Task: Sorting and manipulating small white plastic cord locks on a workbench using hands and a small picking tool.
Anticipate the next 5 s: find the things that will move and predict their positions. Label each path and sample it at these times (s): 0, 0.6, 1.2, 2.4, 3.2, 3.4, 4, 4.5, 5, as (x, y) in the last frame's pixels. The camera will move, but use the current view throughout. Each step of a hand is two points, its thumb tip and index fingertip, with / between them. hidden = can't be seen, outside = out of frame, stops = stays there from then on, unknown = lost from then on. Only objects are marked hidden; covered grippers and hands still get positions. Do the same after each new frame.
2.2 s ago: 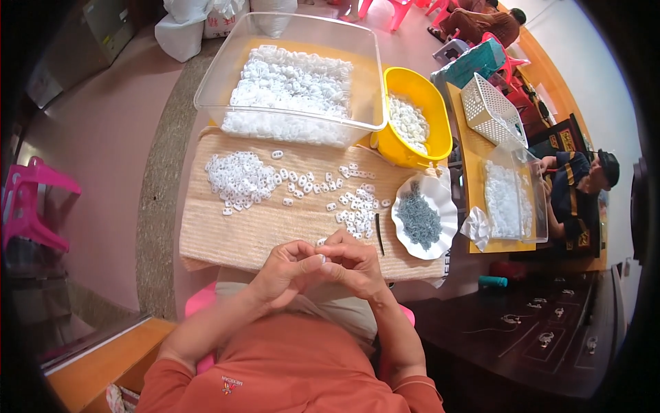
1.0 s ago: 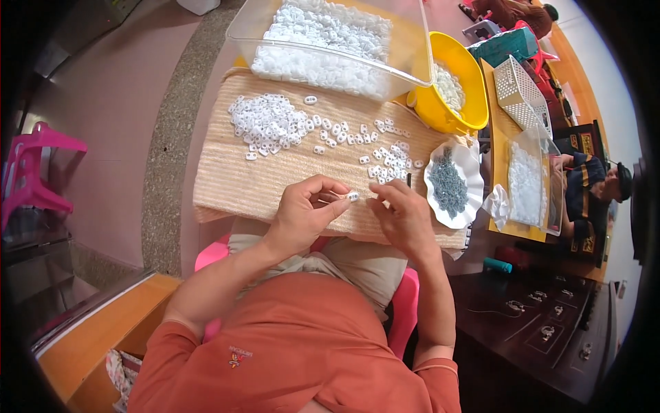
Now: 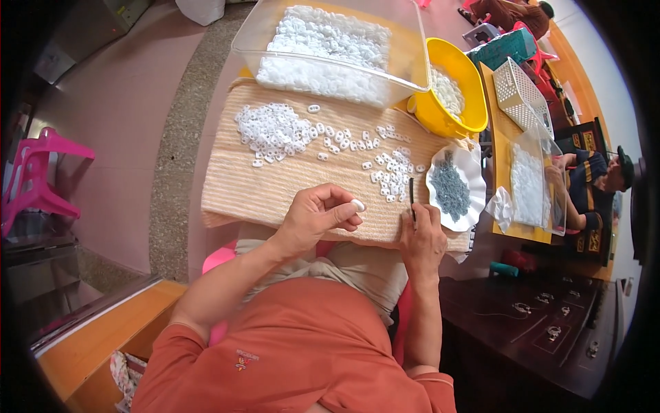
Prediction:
thin black picking tool: (412, 200) (419, 199) (395, 203) (388, 211) (384, 214) (385, 215) (385, 211) (388, 217) (390, 216)
white oval cord lock housing: (358, 205) (352, 201) (356, 206) (355, 206) (356, 211) (357, 216) (358, 226) (360, 220) (360, 217)
left hand: (355, 206)/(358, 204) (343, 200)/(346, 193) (348, 209)/(356, 195) (346, 202)/(353, 199) (349, 208)/(354, 205) (351, 211)/(355, 210) (356, 220)/(361, 221) (354, 217)/(362, 213) (353, 214)/(361, 209)
right hand: (408, 216)/(414, 209) (418, 216)/(420, 204) (373, 213)/(377, 204) (379, 210)/(376, 205) (369, 215)/(367, 208) (368, 218)/(365, 213) (373, 215)/(366, 221) (371, 221)/(368, 219) (370, 220)/(369, 215)

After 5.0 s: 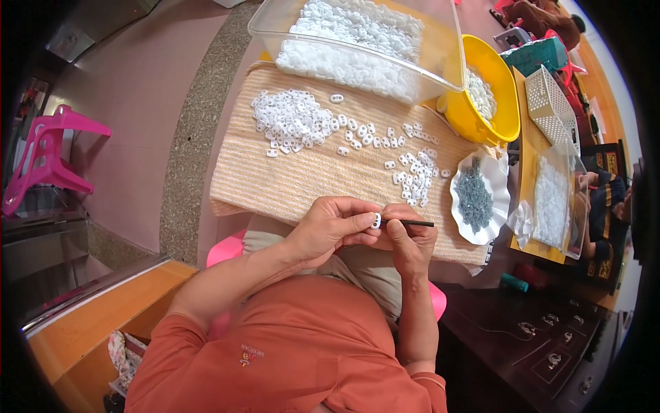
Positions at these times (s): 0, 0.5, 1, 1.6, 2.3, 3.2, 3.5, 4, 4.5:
thin black picking tool: (408, 222) (404, 230) (404, 230) (402, 234) (405, 229) (414, 220) (427, 218) (415, 220) (408, 231)
white oval cord lock housing: (376, 220) (375, 217) (375, 216) (374, 217) (375, 219) (378, 219) (372, 207) (360, 184) (357, 181)
left hand: (369, 217)/(378, 212) (370, 220)/(377, 209) (368, 217)/(374, 208) (368, 218)/(374, 208) (370, 219)/(376, 212) (375, 223)/(381, 212) (367, 213)/(372, 204) (359, 195)/(359, 184) (376, 226)/(379, 219)
right hand: (387, 224)/(385, 218) (382, 226)/(385, 217) (386, 223)/(387, 214) (386, 226)/(388, 216) (384, 225)/(386, 217) (392, 217)/(402, 214) (405, 210)/(415, 210) (396, 208)/(405, 215) (385, 229)/(389, 225)

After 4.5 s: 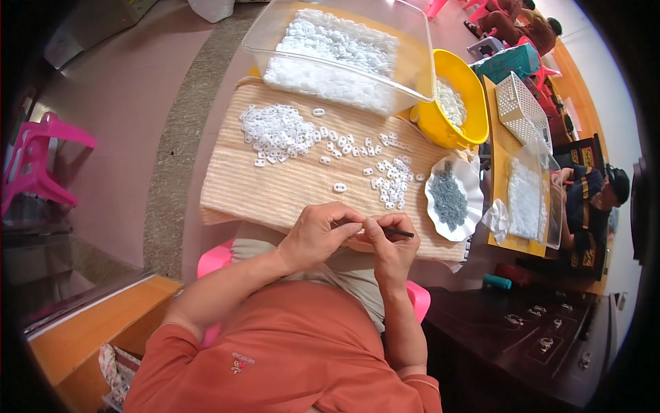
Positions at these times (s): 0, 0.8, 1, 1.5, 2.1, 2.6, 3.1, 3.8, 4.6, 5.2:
thin black picking tool: (389, 230) (410, 220) stops
right hand: (367, 230)/(371, 227) (407, 225)/(413, 215) (393, 215)/(396, 208) (391, 211)/(392, 204) (363, 230)/(363, 232) (362, 228)/(360, 229) (371, 220)/(372, 210) (367, 225)/(366, 212) (362, 229)/(365, 220) (362, 234)/(360, 231)

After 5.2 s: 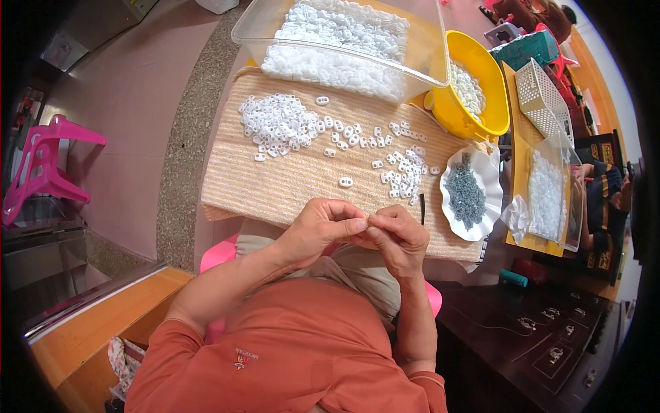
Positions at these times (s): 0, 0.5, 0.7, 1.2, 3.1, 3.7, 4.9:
small white cord lock insert: (368, 220) (368, 221) (369, 221) (369, 221) (366, 219) (363, 218) (351, 201)
right hand: (368, 233)/(367, 229) (369, 235)/(362, 232) (371, 226)/(365, 226) (375, 222)/(372, 220) (374, 222)/(372, 220) (369, 224)/(366, 222) (380, 211)/(378, 203)

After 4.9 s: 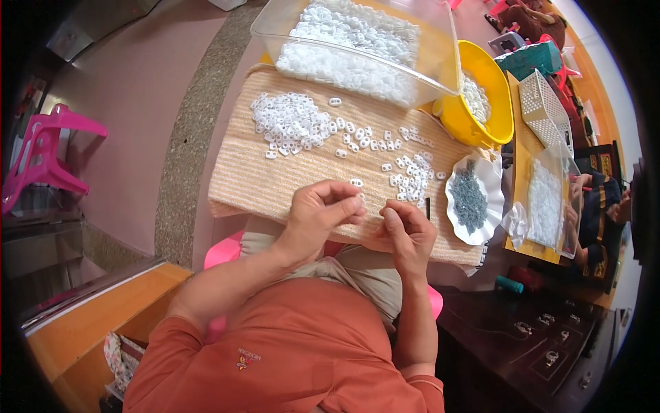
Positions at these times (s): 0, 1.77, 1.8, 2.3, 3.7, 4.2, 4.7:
white oval cord lock housing: (356, 183) (369, 202) (370, 201) (377, 201) (375, 205) (374, 207) (377, 212)
small white cord lock insert: (361, 202) (359, 195) (359, 195) (362, 200) (365, 206) (368, 207) (372, 214)
left hand: (355, 201)/(358, 194) (350, 192)/(352, 185) (351, 193)/(353, 186) (357, 198)/(359, 192) (362, 206)/(364, 199) (363, 208)/(365, 202) (365, 211)/(366, 207)
right hand: (387, 213)/(385, 206) (364, 212)/(365, 194) (366, 211)/(367, 194) (373, 211)/(376, 192) (372, 216)/(375, 197) (372, 219)/(375, 200) (371, 224)/(375, 203)

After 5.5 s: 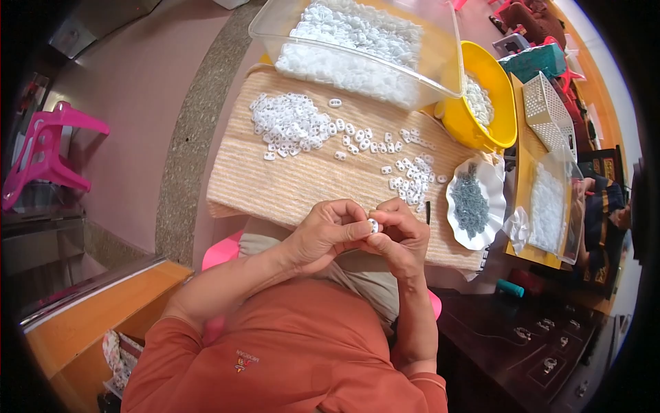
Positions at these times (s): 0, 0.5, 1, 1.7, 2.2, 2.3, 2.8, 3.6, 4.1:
white oval cord lock housing: (372, 226) (369, 229) (390, 227) hidden hidden hidden hidden hidden hidden
small white cord lock insert: (370, 226) (367, 229) (388, 227) hidden hidden hidden hidden hidden hidden
small white cord lock insert: hidden hidden hidden hidden hidden (374, 195) (362, 207) (369, 224) (370, 226)
left hand: (366, 225)/(365, 223) (362, 228)/(362, 225) (366, 233)/(369, 230) (363, 214)/(364, 214) (363, 208)/(364, 203) (363, 207)/(363, 202) (359, 212)/(366, 207) (364, 220)/(367, 217) (365, 221)/(369, 218)
right hand: (367, 238)/(367, 218) (365, 240)/(367, 219) (390, 235)/(397, 219) (411, 171)/(415, 161) (393, 189)/(394, 183) (383, 201)/(383, 196) (366, 218)/(370, 209) (447, 228)/(458, 219) (446, 228)/(456, 221)

